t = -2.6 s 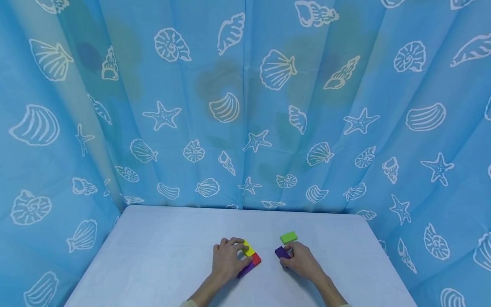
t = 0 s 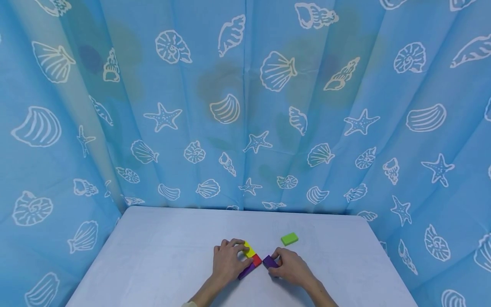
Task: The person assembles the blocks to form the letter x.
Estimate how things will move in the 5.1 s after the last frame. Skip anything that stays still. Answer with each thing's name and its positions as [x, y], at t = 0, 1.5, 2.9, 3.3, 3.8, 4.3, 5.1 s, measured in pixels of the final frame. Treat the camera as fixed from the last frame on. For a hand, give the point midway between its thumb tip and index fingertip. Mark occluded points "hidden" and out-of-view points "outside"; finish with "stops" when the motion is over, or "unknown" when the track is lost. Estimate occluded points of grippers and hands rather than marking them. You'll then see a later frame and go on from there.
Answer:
purple rectangular block: [270, 263] [264, 271] stops
right hand: [273, 261] [266, 267] [266, 267] [266, 267] [265, 267] [266, 266] [270, 260]

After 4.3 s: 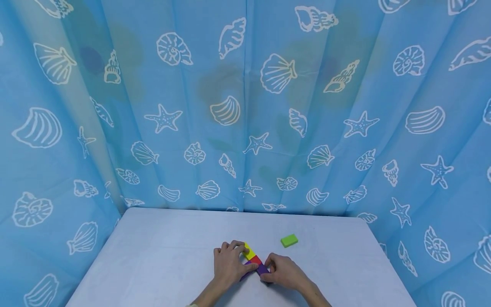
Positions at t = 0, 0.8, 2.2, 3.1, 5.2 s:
right hand: [265, 267] [270, 262] [284, 244] [286, 241] [287, 240]

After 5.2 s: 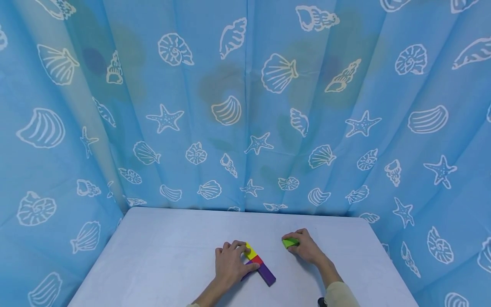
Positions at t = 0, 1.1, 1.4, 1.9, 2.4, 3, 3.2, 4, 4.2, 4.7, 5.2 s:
green rectangular block: [290, 242] [290, 242] [289, 242] [289, 242] [286, 243] [282, 243] [280, 243] [273, 245] [273, 245] [272, 246] [270, 248]
right hand: [289, 240] [288, 238] [287, 238] [287, 239] [283, 240] [280, 239] [277, 239] [271, 242] [271, 242] [269, 243] [267, 246]

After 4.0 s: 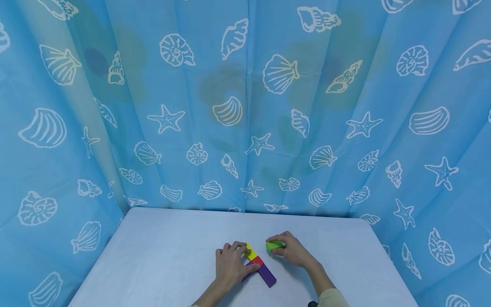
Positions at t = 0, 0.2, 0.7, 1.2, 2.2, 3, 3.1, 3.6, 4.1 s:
green rectangular block: [274, 246] [273, 246] [272, 246] [270, 249] [268, 254] stops
right hand: [271, 243] [271, 243] [269, 244] [268, 247] [266, 252] stops

